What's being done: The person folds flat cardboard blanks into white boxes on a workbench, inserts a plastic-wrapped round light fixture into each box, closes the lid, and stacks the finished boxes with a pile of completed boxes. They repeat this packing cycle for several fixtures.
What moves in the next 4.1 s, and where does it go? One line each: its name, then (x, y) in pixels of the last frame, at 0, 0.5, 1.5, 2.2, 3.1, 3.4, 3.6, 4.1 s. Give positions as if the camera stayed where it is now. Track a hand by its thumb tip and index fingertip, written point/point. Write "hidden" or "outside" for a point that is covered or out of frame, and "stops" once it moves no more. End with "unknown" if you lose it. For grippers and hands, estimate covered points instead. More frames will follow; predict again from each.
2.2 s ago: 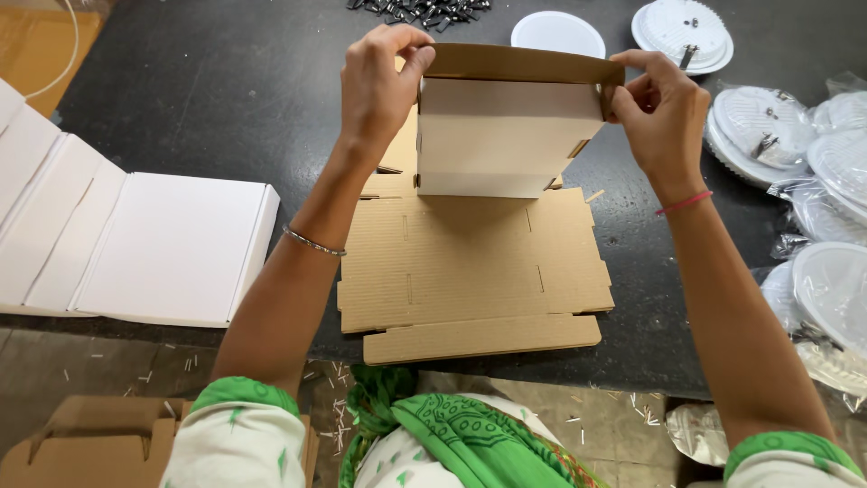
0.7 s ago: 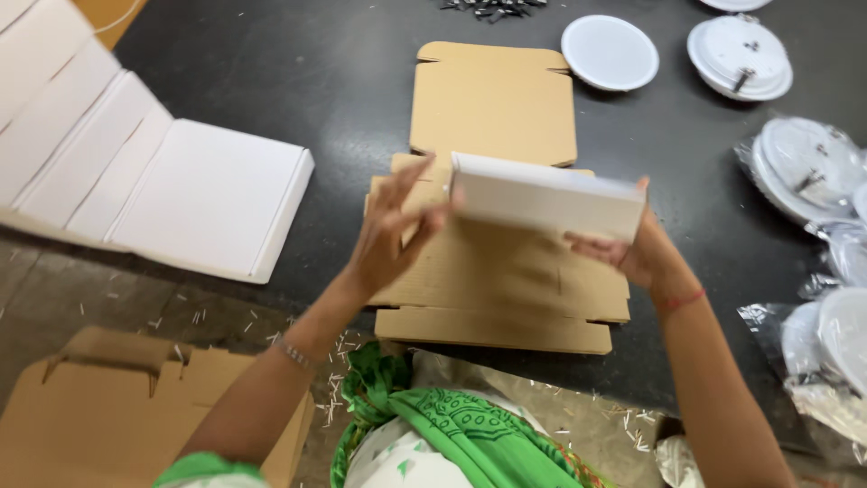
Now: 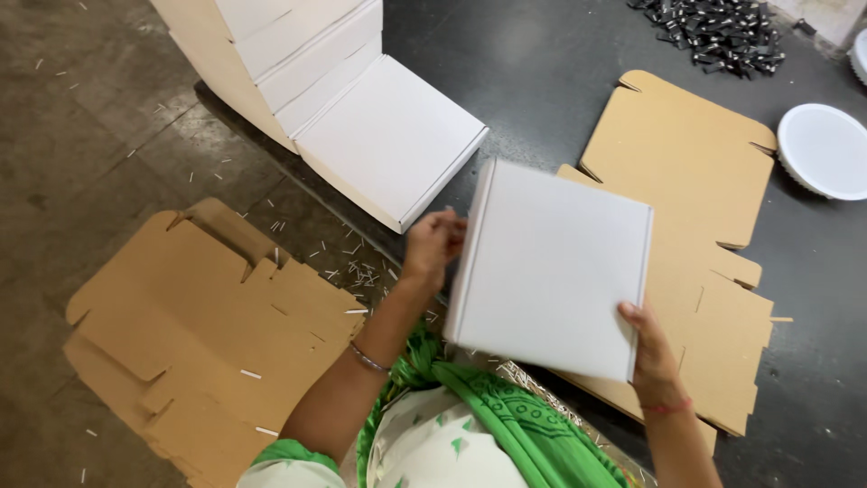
white cardboard box: (553, 268) (422, 129) (405, 129) stops
white cardboard box with brown inside: (677, 298) (677, 298) (677, 298) (625, 299) (621, 290) (646, 309) (621, 302) (621, 308)
left hand: (454, 210)/(461, 219) (392, 216)/(337, 177) (442, 257)/(431, 230) (482, 248)/(478, 224) (485, 286)/(485, 276) (587, 354)/(582, 308) (598, 385)/(596, 329) (594, 208)/(573, 208)
right hand: (627, 304)/(609, 278) (467, 190)/(478, 171) (680, 261)/(705, 247) (691, 365)/(727, 365) (697, 385)/(688, 370) (658, 371)/(686, 348) (578, 341)/(615, 322) (725, 262)/(695, 268)

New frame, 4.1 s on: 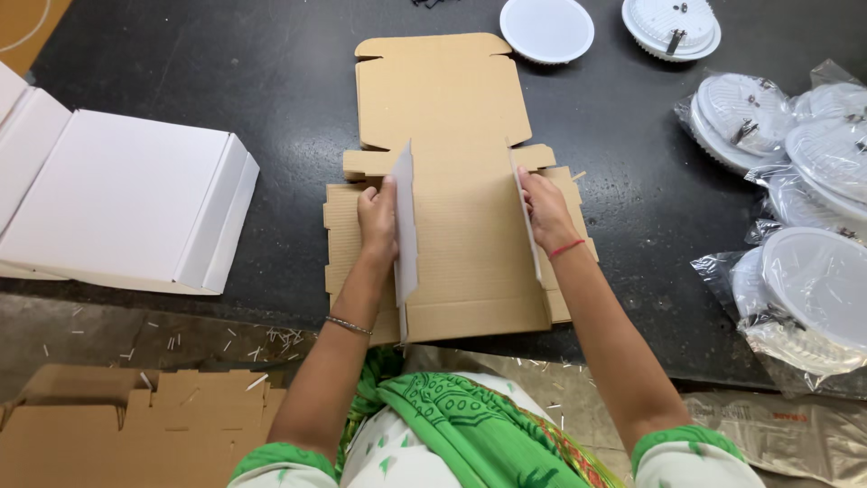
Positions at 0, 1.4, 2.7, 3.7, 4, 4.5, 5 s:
white cardboard box with brown inside: (467, 237) (453, 246) (459, 231) (464, 260) (465, 257) (474, 254) (480, 233)
left hand: (390, 167)/(384, 175) (281, 266)/(303, 269) (325, 172)/(348, 163) (389, 218)/(382, 202) (400, 219)/(388, 206) (419, 219)/(393, 200) (404, 212)/(378, 193)
right hand: (516, 152)/(504, 170) (612, 248)/(575, 256) (503, 302)/(482, 291) (452, 353)/(424, 321) (443, 350)/(412, 323) (465, 339)/(449, 331) (433, 330)/(456, 279)

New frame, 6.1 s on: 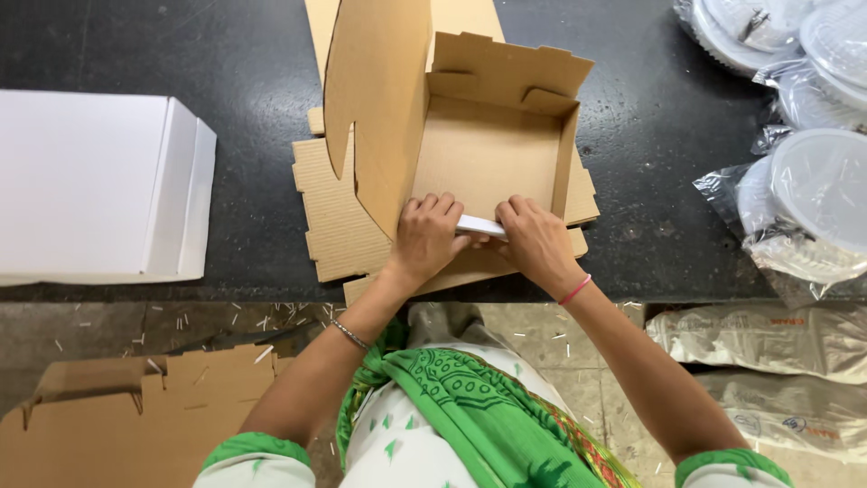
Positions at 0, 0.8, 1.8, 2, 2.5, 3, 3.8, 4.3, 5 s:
white cardboard box with brown inside: (488, 163) (475, 167) (425, 168) (428, 160) (414, 152) (426, 164) (426, 193) (445, 189) (440, 190)
plastic-wrapped round light fixture: (824, 192) (824, 192) (824, 192) (824, 192) (824, 192) (824, 192) outside (673, 200) (438, 194)
left hand: (478, 238)/(457, 218) (409, 204)/(414, 192) (475, 285)/(444, 246) (460, 257)/(452, 254) (439, 234)/(438, 201) (477, 229)/(451, 232) (484, 265)/(472, 226) (393, 218)/(383, 196) (332, 109)/(267, 71)
right hand: (499, 242)/(506, 221) (452, 265)/(458, 241) (541, 209)/(516, 194) (533, 203)/(515, 202) (505, 183)/(476, 167) (476, 232)/(495, 202) (783, 179)/(806, 167) unknown

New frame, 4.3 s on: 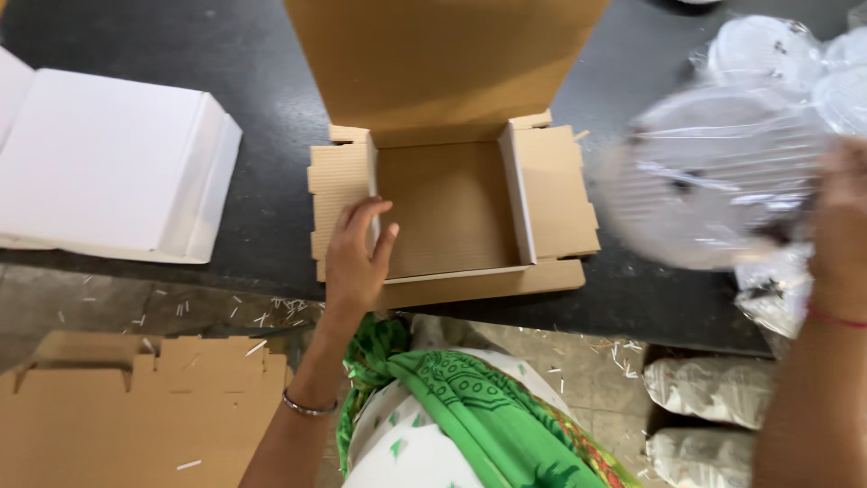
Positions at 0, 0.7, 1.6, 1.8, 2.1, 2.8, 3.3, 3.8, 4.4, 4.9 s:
white cardboard box with brown inside: (447, 206) (443, 207) (447, 203) (449, 202) (449, 191) (451, 69) (452, 67) (453, 65) (448, 73) (444, 71)
plastic-wrapped round light fixture: (673, 241) (440, 210) hidden hidden hidden hidden hidden hidden hidden hidden
left hand: (394, 228)/(387, 205) (349, 118)/(292, 77) (382, 278)/(390, 233) (396, 302)/(392, 236) (389, 268)/(369, 200) outside outside outside (360, 56)/(353, 43) (369, 80)/(349, 69)

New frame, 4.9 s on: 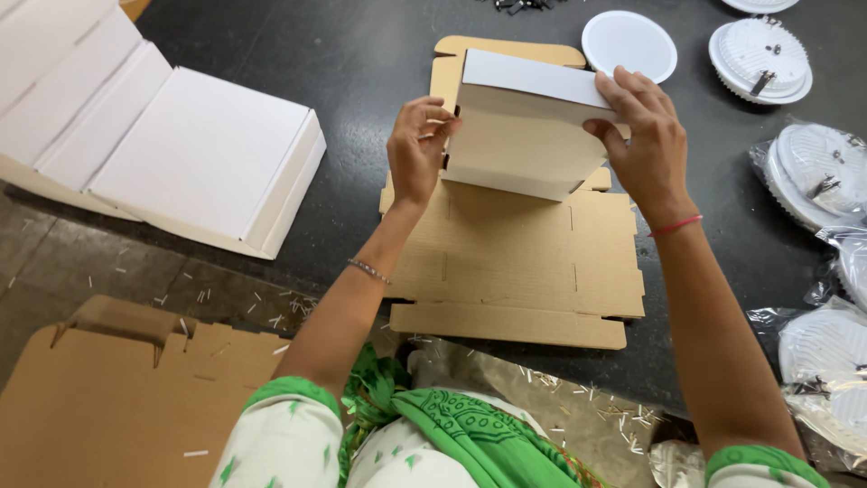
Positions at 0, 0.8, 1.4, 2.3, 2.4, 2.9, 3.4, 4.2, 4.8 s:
white cardboard box with brown inside: (528, 129) (528, 133) (525, 147) (462, 211) (398, 180) (215, 135) (206, 129) (212, 142) (212, 142)
brown and white cardboard box blank: (508, 251) (508, 251) (508, 251) (508, 251) (508, 251) (508, 251) (508, 251) (533, 256) (520, 249)
left hand: (456, 124)/(441, 112) (445, 145)/(441, 144) (509, 308)/(486, 266) (402, 264)/(389, 246) (333, 251)/(320, 234) (281, 217)/(201, 184) (268, 204)/(201, 187) (381, 255)/(367, 246) (382, 283)/(381, 273)
right hand: (588, 122)/(600, 76) (589, 122)/(601, 78) (596, 131)/(604, 102) (526, 246)/(509, 241) (475, 222)/(458, 217) (277, 160)/(308, 196) (266, 171)/(293, 199) (613, 289)/(639, 273) (621, 300)/(618, 273)

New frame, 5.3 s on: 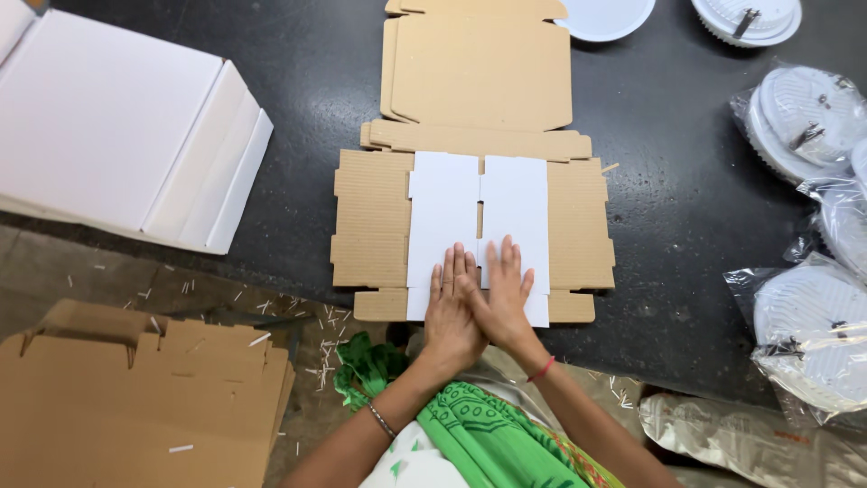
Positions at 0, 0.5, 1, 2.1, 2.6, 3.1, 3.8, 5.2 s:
left hand: (488, 302)/(466, 255) (412, 137)/(413, 158) (425, 153)/(414, 126) (291, 199)/(315, 193) (454, 341)/(447, 306) (448, 281)/(443, 228) (619, 364)/(632, 287) (359, 99)/(406, 104)
right hand: (469, 275)/(497, 243) (572, 138)/(556, 147) (533, 160)/(549, 140) (629, 216)/(592, 220) (484, 357)/(497, 312) (453, 362)/(454, 300) (474, 349)/(458, 308) (496, 301)/(487, 291)

